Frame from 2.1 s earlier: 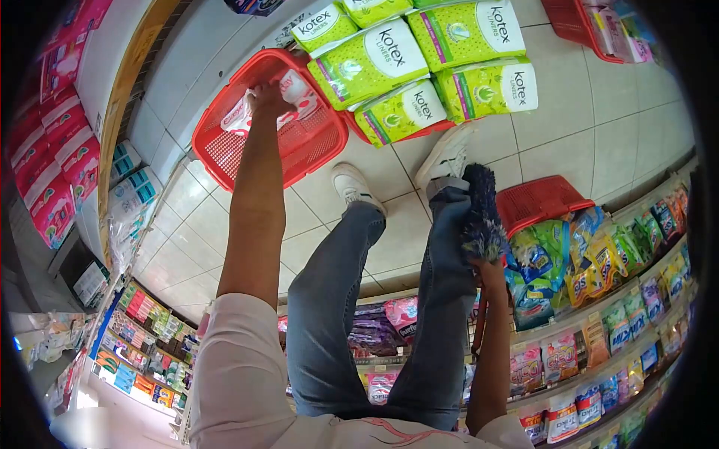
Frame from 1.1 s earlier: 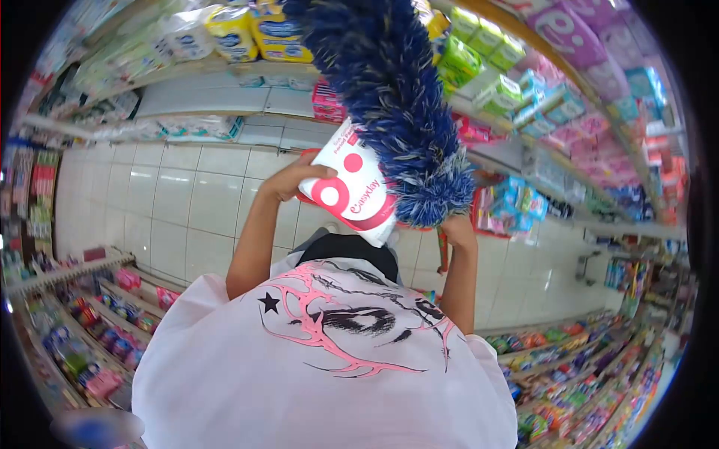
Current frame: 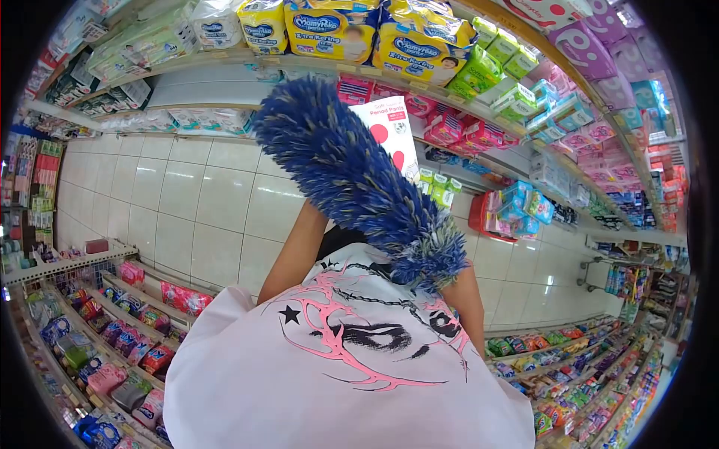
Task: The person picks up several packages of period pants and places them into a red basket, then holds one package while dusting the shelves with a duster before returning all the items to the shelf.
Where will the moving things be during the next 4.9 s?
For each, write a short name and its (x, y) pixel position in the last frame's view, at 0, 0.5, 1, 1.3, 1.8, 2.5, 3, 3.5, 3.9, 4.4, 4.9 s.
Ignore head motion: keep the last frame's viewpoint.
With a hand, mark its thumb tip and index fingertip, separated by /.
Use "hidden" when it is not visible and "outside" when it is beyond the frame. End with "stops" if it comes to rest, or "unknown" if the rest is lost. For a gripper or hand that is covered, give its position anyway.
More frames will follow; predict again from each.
blue fluffy duster: (359, 185) (444, 166) (388, 169) (450, 166) (409, 168) (472, 151) (427, 150) (459, 186) (359, 190) (442, 191) (373, 188)
white Easyday period pants package: (384, 140) (349, 157) (328, 169) (347, 159) (353, 172) (419, 202) (374, 169) (355, 159) (378, 132) (342, 153) (381, 135)
left hand: (315, 141)/(347, 135) (300, 138)/(340, 133) (292, 145)/(332, 137) (296, 142)/(336, 136) (318, 145)/(358, 143) (382, 169)/(385, 167) (331, 160)/(385, 153) (312, 150)/(366, 142) (327, 158)/(360, 149) (297, 151)/(347, 138) (323, 154)/(358, 150)
right hand: (431, 275)/(431, 260) (461, 253)/(466, 244) (437, 259)/(446, 241) (465, 247)/(468, 243) (452, 252)/(461, 240) (469, 205)/(459, 206) (451, 263)/(459, 252) (468, 261)/(472, 252) (431, 273)/(444, 250) (461, 251)/(461, 250) (432, 270)/(441, 249)

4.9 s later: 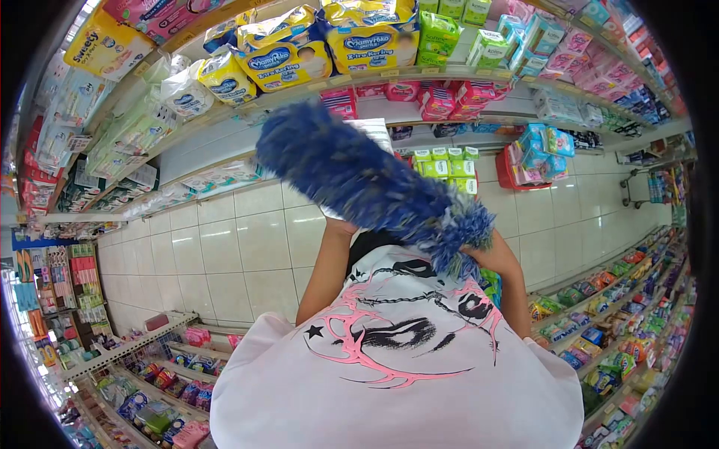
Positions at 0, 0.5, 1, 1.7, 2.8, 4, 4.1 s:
blue fluffy duster: (376, 189) (479, 140) (412, 143) (517, 172) hidden hidden hidden
white Easyday period pants package: (366, 137) (287, 167) (312, 196) (315, 180) (426, 130) hidden hidden
left hand: (320, 175)/(351, 159) (256, 186)/(312, 139) (296, 197)/(327, 170) (319, 177)/(343, 153) (421, 135)/(437, 125) unknown
right hand: (459, 246)/(463, 223) (503, 204)/(504, 211) (480, 242)/(487, 225) (521, 238)/(529, 227) (495, 143)/(475, 145) unknown

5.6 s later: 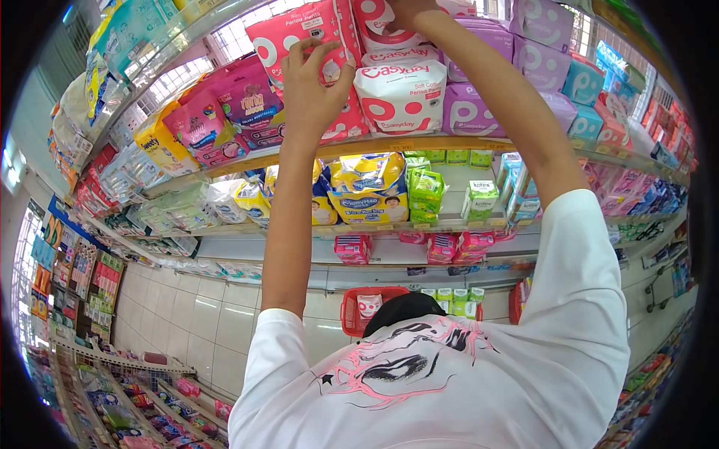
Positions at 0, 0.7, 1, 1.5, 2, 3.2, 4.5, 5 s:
blue fluffy duster: hidden hidden hidden (439, 355) (439, 355) (477, 390) (399, 308) (381, 305)
white Easyday period pants package: (370, 305) (370, 305) (370, 305) (370, 305) (370, 305) (398, 305) (343, 303) (330, 304)

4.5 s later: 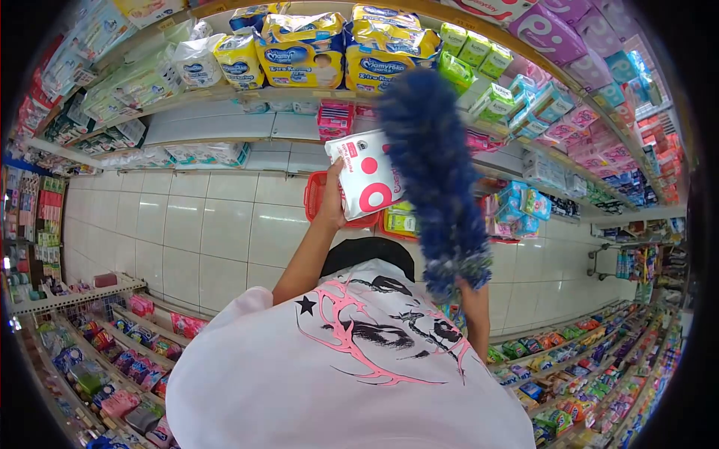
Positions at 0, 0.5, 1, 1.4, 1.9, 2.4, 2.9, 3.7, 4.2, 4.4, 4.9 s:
blue fluffy duster: (438, 185) (418, 178) (468, 137) (443, 143) (390, 197) (394, 203) (354, 240) (459, 249) (415, 295) (414, 292) (421, 260)
white Easyday period pants package: (366, 173) (351, 173) (412, 216) (392, 206) (345, 214) (347, 218) (366, 188) (342, 199) (344, 195) (344, 199) (401, 203)
left hand: (340, 163)/(360, 157) (325, 159)/(351, 154) (372, 182)/(394, 185) (363, 170)/(389, 183) (335, 174)/(358, 170) (329, 178)/(347, 175) (324, 182)/(341, 178) (306, 182)/(331, 172) (296, 188)/(334, 174) (303, 189)/(336, 174) (384, 189)/(403, 191)
right hand: (458, 273)/(464, 263) (450, 265)/(453, 253) (459, 228)/(463, 216) (421, 235)/(434, 214) (443, 297)/(450, 280) (444, 287)/(449, 274) (424, 302)/(433, 282) (447, 288)/(451, 284) (411, 310)/(412, 311) (410, 305)/(410, 306) (422, 262)/(420, 265)

